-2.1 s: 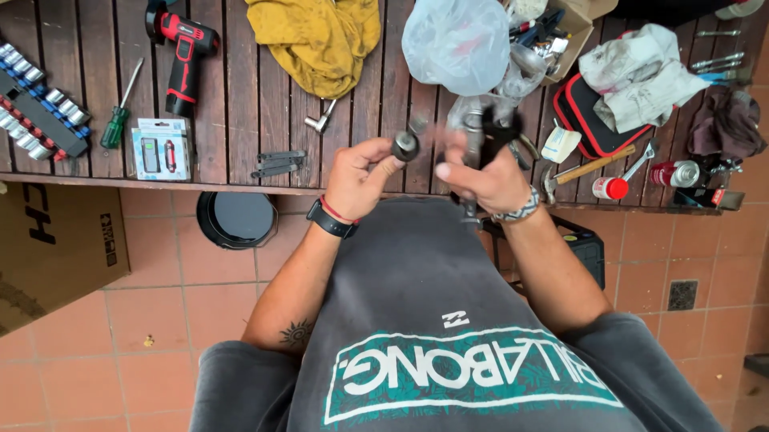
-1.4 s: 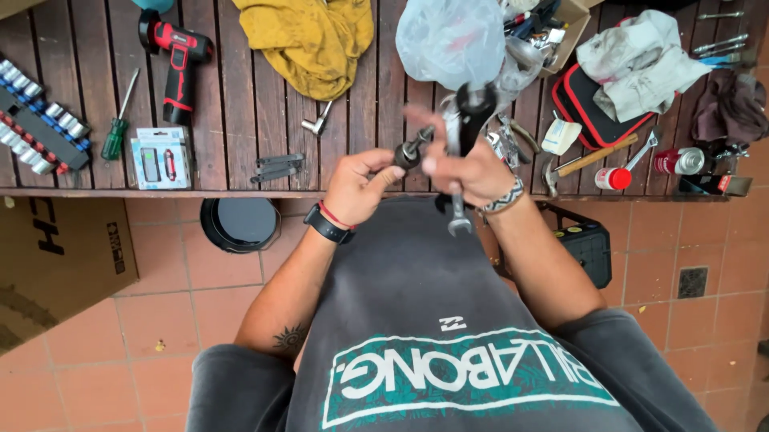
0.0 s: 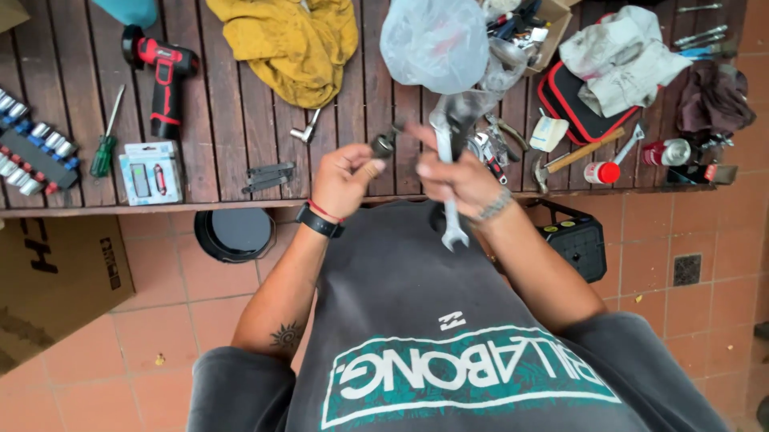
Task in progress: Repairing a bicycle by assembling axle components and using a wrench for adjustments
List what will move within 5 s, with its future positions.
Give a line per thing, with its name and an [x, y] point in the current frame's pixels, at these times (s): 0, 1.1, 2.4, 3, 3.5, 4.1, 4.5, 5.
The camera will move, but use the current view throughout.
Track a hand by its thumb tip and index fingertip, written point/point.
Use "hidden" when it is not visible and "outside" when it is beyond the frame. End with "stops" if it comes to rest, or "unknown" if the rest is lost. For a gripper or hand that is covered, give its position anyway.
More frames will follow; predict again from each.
metal bicycle axle with dark round hub piece: [384, 144] [404, 165] [541, 320] [557, 320] [548, 319] [551, 295] [540, 290] [527, 288]
bunch of silver and black wrenches: [448, 170] [467, 202] [605, 417] [627, 425] [616, 398] [608, 407] [610, 410] [589, 395]
left hand: [382, 164]/[379, 155] [394, 180]/[394, 170] [528, 329]/[529, 324] [541, 327]/[545, 323] [533, 322]/[537, 317] [535, 302]/[540, 298] [523, 298]/[527, 295] [510, 295]/[514, 292]
right hand: [415, 171]/[411, 159] [441, 190]/[443, 180] [599, 400]/[604, 408] [624, 402]/[629, 413] [614, 377]/[619, 386] [601, 385]/[606, 399] [609, 387]/[609, 402] [591, 370]/[590, 385]

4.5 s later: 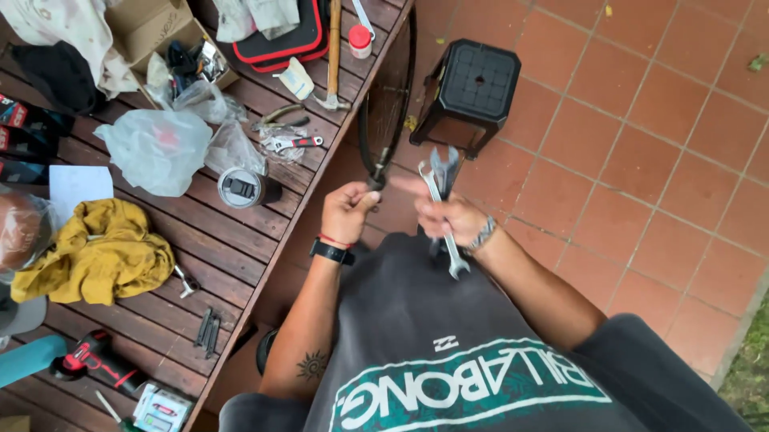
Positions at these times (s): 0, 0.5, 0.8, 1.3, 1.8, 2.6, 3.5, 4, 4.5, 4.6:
metal bicycle axle with dark round hub piece: [377, 178] [375, 186] [368, 187] [371, 184] [369, 189] [369, 188] [390, 197] [374, 193] [366, 192] [374, 198]
bunch of silver and black wrenches: [441, 210] [433, 214] [428, 223] [434, 214] [430, 216] [416, 216] [417, 210] [422, 227] [434, 239] [424, 227]
left hand: [376, 197]/[375, 192] [373, 205]/[371, 200] [367, 204]/[366, 197] [372, 205]/[370, 200] [372, 208]/[369, 207] [370, 208]/[365, 205] [383, 213]/[380, 205] [372, 209]/[370, 201] [369, 211]/[365, 206] [376, 214]/[371, 209]
right hand: [413, 201]/[437, 205] [405, 201]/[426, 207] [399, 211]/[423, 214] [407, 202]/[427, 208] [400, 202]/[418, 209] [387, 211]/[409, 215] [388, 209]/[405, 204] [393, 236]/[411, 234] [405, 240]/[398, 230] [396, 228]/[403, 227]

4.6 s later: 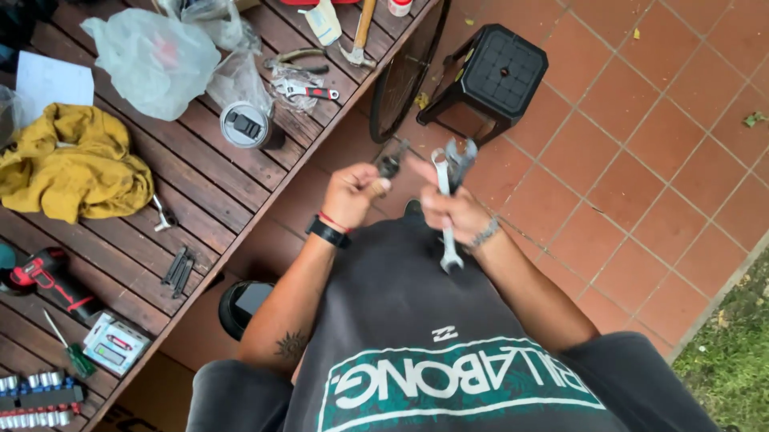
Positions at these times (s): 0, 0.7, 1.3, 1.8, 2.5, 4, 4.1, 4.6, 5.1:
metal bicycle axle with dark round hub piece: [389, 166] [390, 153] [417, 169] [403, 153] [410, 167] [383, 153] [392, 160] [405, 173] [407, 167]
bunch of silver and black wrenches: [448, 204] [460, 229] [445, 194] [445, 206] [433, 198] [450, 210] [443, 196] [453, 190] [455, 179]
left hand: [387, 183]/[383, 177] [388, 175]/[386, 163] [408, 183]/[404, 169] [397, 170]/[395, 159] [404, 184]/[399, 172] [385, 171]/[382, 160] [392, 176]/[389, 163] [409, 201]/[371, 125] [408, 187]/[368, 117]
right hand: [419, 199]/[426, 199] [427, 239]/[448, 237] [421, 207]/[417, 184] [419, 219]/[410, 184] [404, 196]/[429, 204] [423, 214]/[405, 182] [413, 196]/[418, 193] [423, 185]/[406, 155] [426, 176]/[415, 141]

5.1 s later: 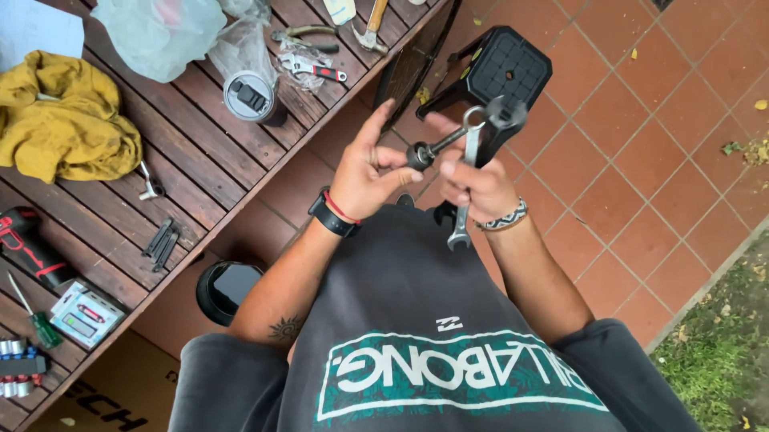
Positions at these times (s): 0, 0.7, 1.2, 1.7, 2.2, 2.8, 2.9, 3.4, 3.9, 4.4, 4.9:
metal bicycle axle with dark round hub piece: [422, 155] [420, 164] [424, 170] [426, 170] [426, 169] [417, 165] stops
bunch of silver and black wrenches: [470, 172] [471, 175] [458, 169] [463, 169] [463, 163] [459, 166] [458, 166] [456, 166] [460, 167] [456, 162] [452, 178]
left hand: [421, 175]/[388, 100] [416, 182]/[389, 116] [421, 190]/[400, 126] [423, 190]/[400, 125] [420, 187]/[398, 120] [411, 182]/[392, 115] [409, 180]/[391, 113] [402, 174]/[395, 107] [402, 173]/[395, 107] [404, 172]/[399, 105] [400, 177]/[390, 107]
right hand: [441, 166]/[433, 129] [449, 161]/[439, 147] [433, 164]/[425, 147] [441, 164]/[428, 145] [438, 161]/[433, 147] [428, 163]/[426, 150] [427, 164]/[424, 147] [426, 153]/[428, 153] [425, 154]/[425, 140] [427, 148]/[430, 140] [424, 157]/[428, 148]

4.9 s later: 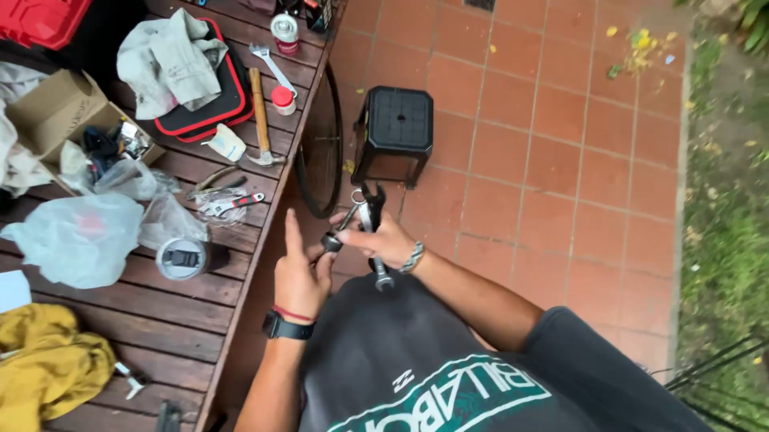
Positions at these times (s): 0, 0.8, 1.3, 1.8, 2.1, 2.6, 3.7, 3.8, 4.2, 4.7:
metal bicycle axle with dark round hub piece: [333, 240] [274, 333] [281, 343] [422, 243] [453, 240] hidden outside outside outside outside
bunch of silver and black wrenches: [373, 235] [308, 305] [317, 314] [445, 244] [478, 245] [447, 226] [365, 425] outside [450, 421] outside
left hand: [331, 258]/[290, 210] [278, 345]/[213, 327] [284, 358]/[220, 342] [423, 258]/[418, 235] [448, 253]/[434, 209] [413, 229]/[392, 208] outside outside outside outside
right hand: [339, 232]/[340, 223] [280, 329]/[292, 320] [294, 335]/[282, 333] [420, 237]/[425, 253] [457, 235]/[463, 238] [424, 215]/[422, 215] outside outside outside outside

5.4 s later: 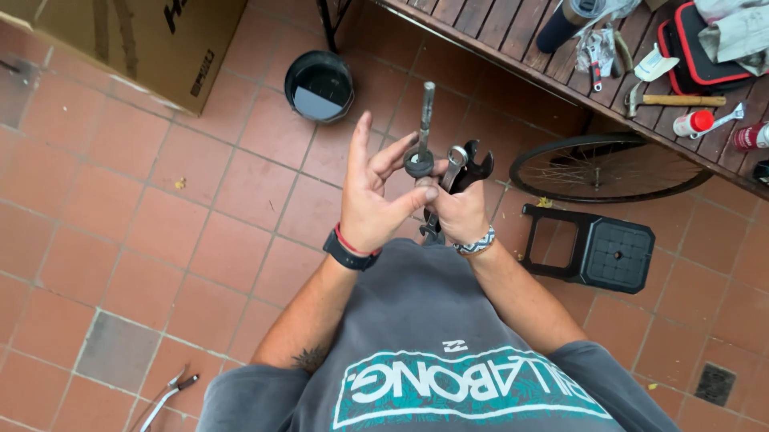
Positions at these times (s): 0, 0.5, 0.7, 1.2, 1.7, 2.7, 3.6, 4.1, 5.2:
metal bicycle axle with dark round hub piece: [419, 157] [424, 145] [426, 147] [380, 142] [447, 184] [521, 151] outside outside outside
bunch of silver and black wrenches: [449, 186] [456, 174] [456, 175] [479, 180] [483, 195] [559, 157] [543, 93] [652, 17] [634, 41]
left hand: [437, 194]/[359, 115] [444, 172]/[430, 144] [440, 171]/[432, 148] [389, 159]/[385, 149] [443, 191]/[439, 183] [500, 153]/[501, 133] outside outside outside
right hand: [420, 176]/[424, 175] [425, 167]/[430, 160] [423, 166]/[430, 159] [465, 157]/[454, 153] [431, 197]/[452, 177] [519, 161]/[533, 156] [536, 73]/[535, 66] [639, 6]/outside [647, 14]/[625, 15]

